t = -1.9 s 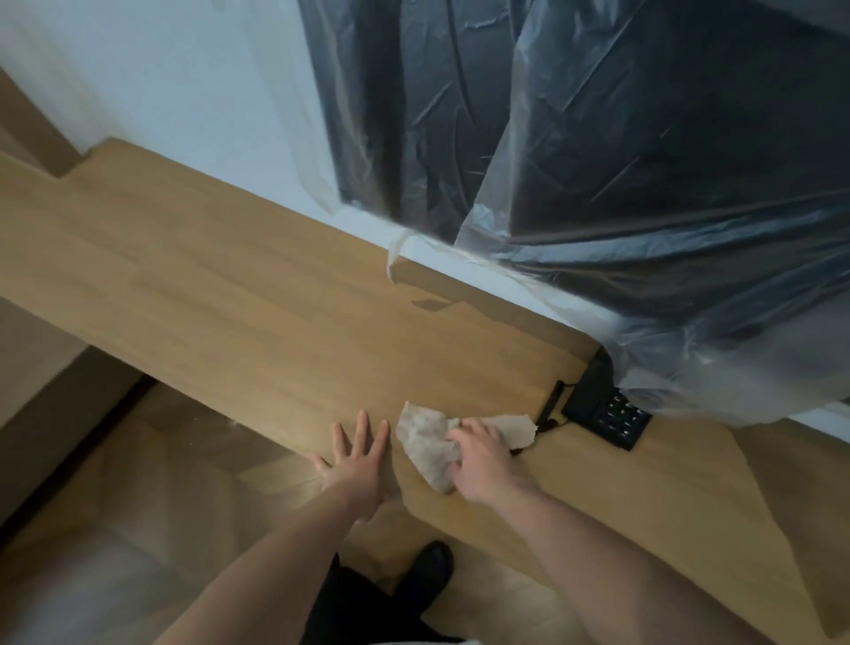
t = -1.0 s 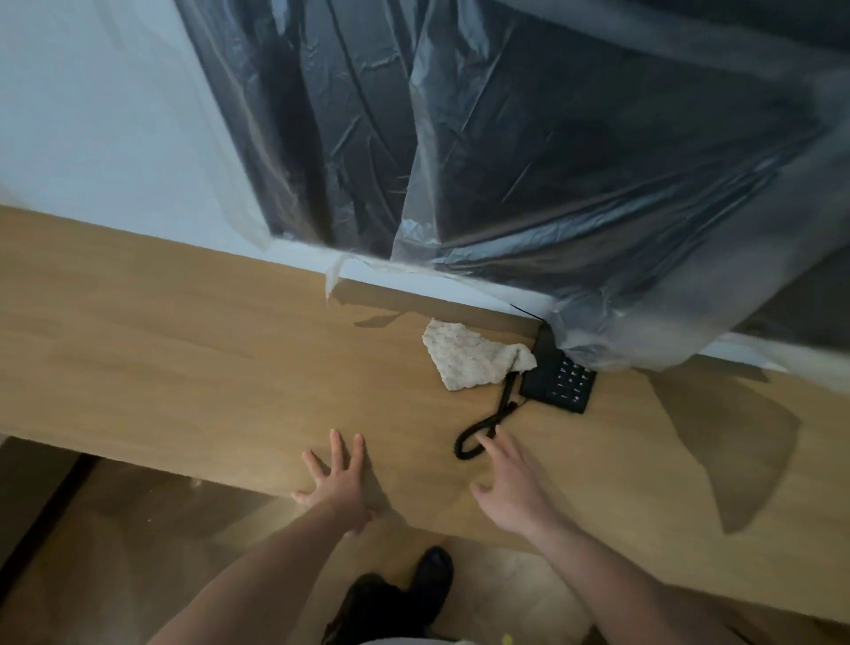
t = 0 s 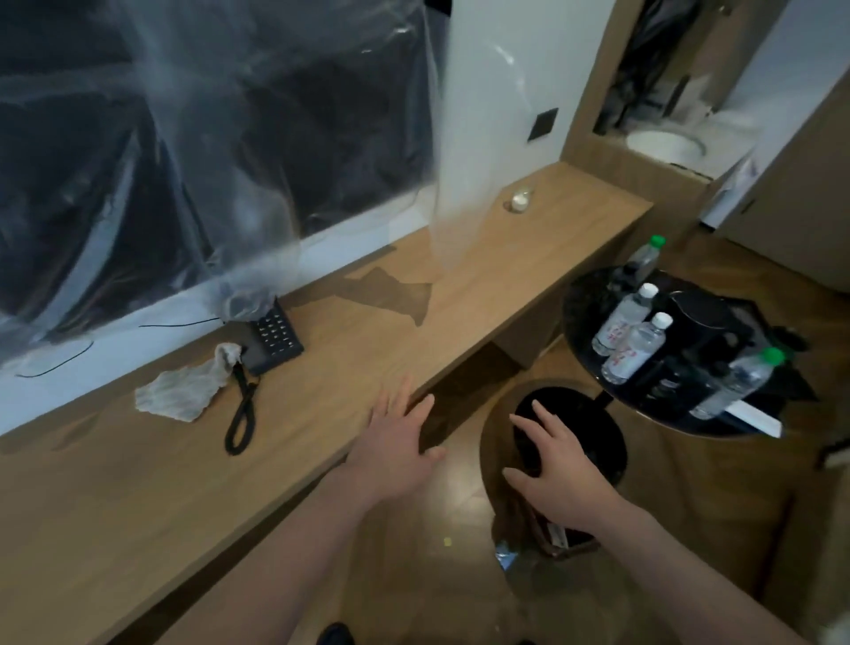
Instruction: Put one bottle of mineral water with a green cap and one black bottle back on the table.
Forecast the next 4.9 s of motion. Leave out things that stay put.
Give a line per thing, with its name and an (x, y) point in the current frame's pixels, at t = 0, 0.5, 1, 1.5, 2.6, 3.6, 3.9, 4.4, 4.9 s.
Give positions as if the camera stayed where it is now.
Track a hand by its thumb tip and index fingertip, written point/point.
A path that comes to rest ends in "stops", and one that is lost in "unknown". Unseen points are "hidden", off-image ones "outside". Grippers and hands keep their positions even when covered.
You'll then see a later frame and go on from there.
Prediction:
green-capped water bottle: (732, 386) (732, 386) (732, 386) (732, 386) (734, 407) outside outside outside outside
black bottle: (697, 382) (697, 382) (697, 382) (697, 382) (710, 434) outside outside hidden hidden
left hand: (446, 440)/(433, 385) (631, 441)/(613, 386) (701, 394)/(687, 355) (747, 383)/(726, 348) (737, 426)/(733, 407) outside outside unknown
right hand: (504, 465)/(511, 407) (701, 449)/(694, 396) (743, 394)/(745, 355) (772, 373)/(762, 342) (774, 397)/(763, 392) outside outside outside unknown

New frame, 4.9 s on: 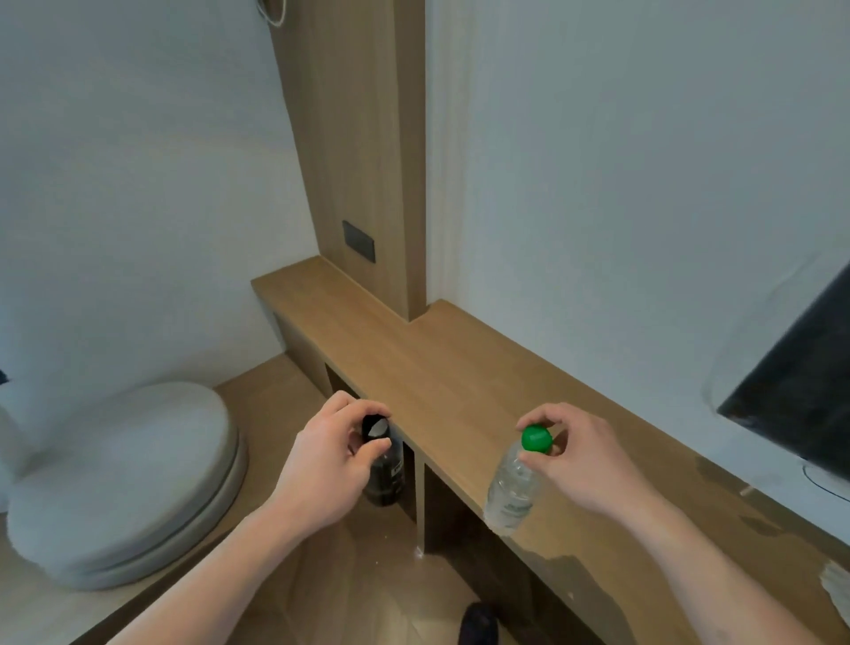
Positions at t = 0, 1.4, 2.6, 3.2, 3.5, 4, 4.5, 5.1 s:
green-capped water bottle: (515, 483) (455, 299) (443, 285) stops
black bottle: (382, 461) (410, 307) (464, 321) (465, 314) (471, 318) (469, 321) (469, 312) (469, 312)
left hand: (386, 436)/(393, 412) (404, 273)/(411, 262) (455, 284)/(462, 278) (458, 278)/(466, 275) (466, 284)/(472, 280) (465, 285)/(470, 280) (488, 310)/(501, 293) (528, 489)/(570, 473)
right hand: (517, 453)/(519, 432) (452, 269)/(450, 260) (494, 310)/(495, 309) (510, 321)/(516, 315) (517, 326)/(524, 317) (544, 346)/(550, 334) (529, 349)/(552, 325) (564, 571)/(604, 581)

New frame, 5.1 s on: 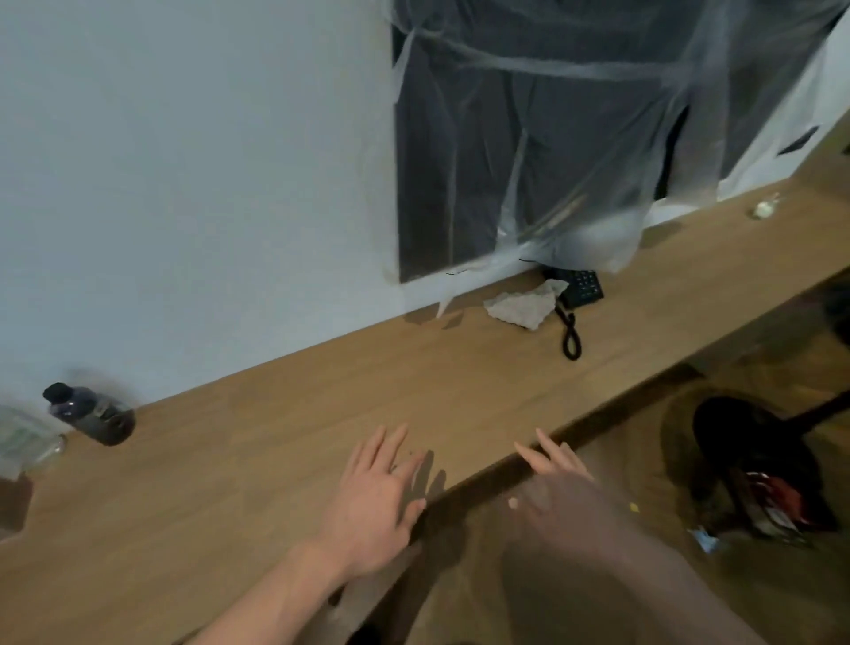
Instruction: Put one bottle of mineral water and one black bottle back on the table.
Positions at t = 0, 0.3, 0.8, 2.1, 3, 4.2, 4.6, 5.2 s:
black bottle: hidden outside outside outside outside outside outside (826, 465)
left hand: (427, 491)/(426, 436) (647, 545)/(635, 479) outside outside outside outside outside outside
right hand: (506, 497)/(510, 462) (750, 583)/(742, 508) outside outside outside outside outside outside

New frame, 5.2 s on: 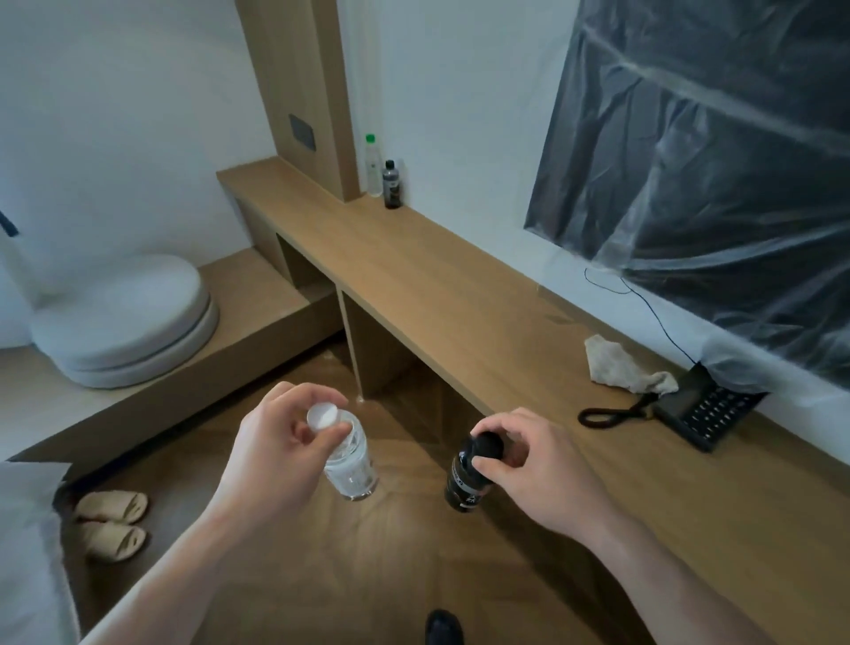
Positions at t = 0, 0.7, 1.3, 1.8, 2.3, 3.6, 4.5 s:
white-capped water bottle: (344, 453) (261, 264) (272, 194) (299, 156) (335, 149) (378, 150) (350, 111)
black bottle: (471, 472) (348, 268) (348, 213) (368, 177) (375, 166) (391, 158) (365, 124)
left hand: (348, 420)/(346, 406) (264, 236)/(261, 223) (276, 171)/(274, 161) (305, 143)/(305, 133) (345, 138)/(344, 132) (383, 146)/(389, 143) (347, 143)/(363, 136)
right hand: (476, 461)/(475, 440) (354, 263)/(352, 251) (357, 214)/(354, 202) (372, 180)/(372, 172) (385, 173)/(385, 164) (402, 170)/(401, 164) (375, 163)/(389, 156)

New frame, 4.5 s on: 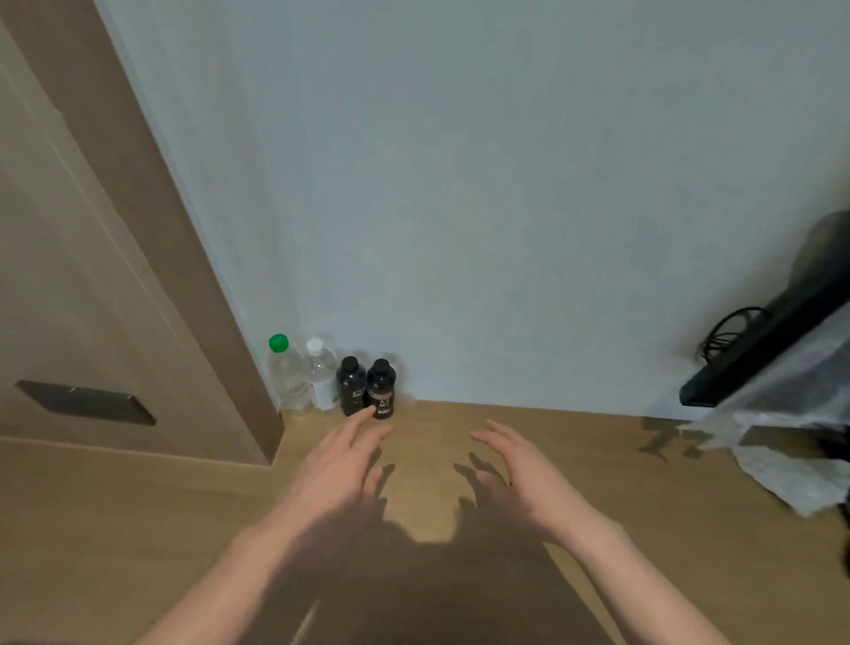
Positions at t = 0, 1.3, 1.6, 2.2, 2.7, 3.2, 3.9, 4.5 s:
left hand: (379, 458)/(389, 414) outside outside outside outside outside outside outside
right hand: (479, 468)/(471, 425) outside outside unknown

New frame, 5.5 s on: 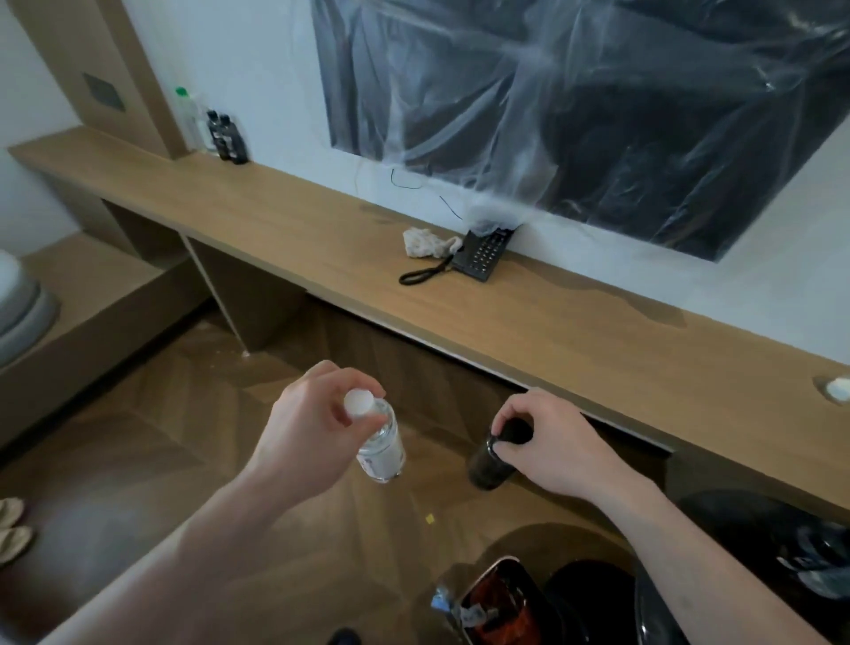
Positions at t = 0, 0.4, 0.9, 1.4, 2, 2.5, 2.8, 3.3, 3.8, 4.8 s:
white-capped water bottle: (376, 438) (193, 411) (169, 312) (124, 226) (78, 174) (110, 146) (123, 135) (152, 128) (160, 126) (183, 130)
black bottle: (498, 455) (343, 400) (281, 287) (234, 200) (187, 163) (194, 140) (207, 129) (221, 133) stops
left hand: (384, 413)/(382, 399) (185, 368)/(176, 355) (159, 257)/(148, 245) (108, 167)/(100, 155) (62, 121)/(57, 109) (95, 99)/(90, 89) (111, 90)/(106, 81) (138, 88)/(134, 79) (146, 86)/(146, 80) (168, 91)/(170, 86)
right hand: (492, 446)/(492, 435) (335, 379)/(329, 369) (271, 271)/(268, 260) (222, 186)/(222, 181) (177, 150)/(174, 142) (187, 127)/(186, 123) (204, 119)/(200, 114) (224, 123)/(220, 122) (235, 127)/(233, 127) (220, 123)/(216, 117)

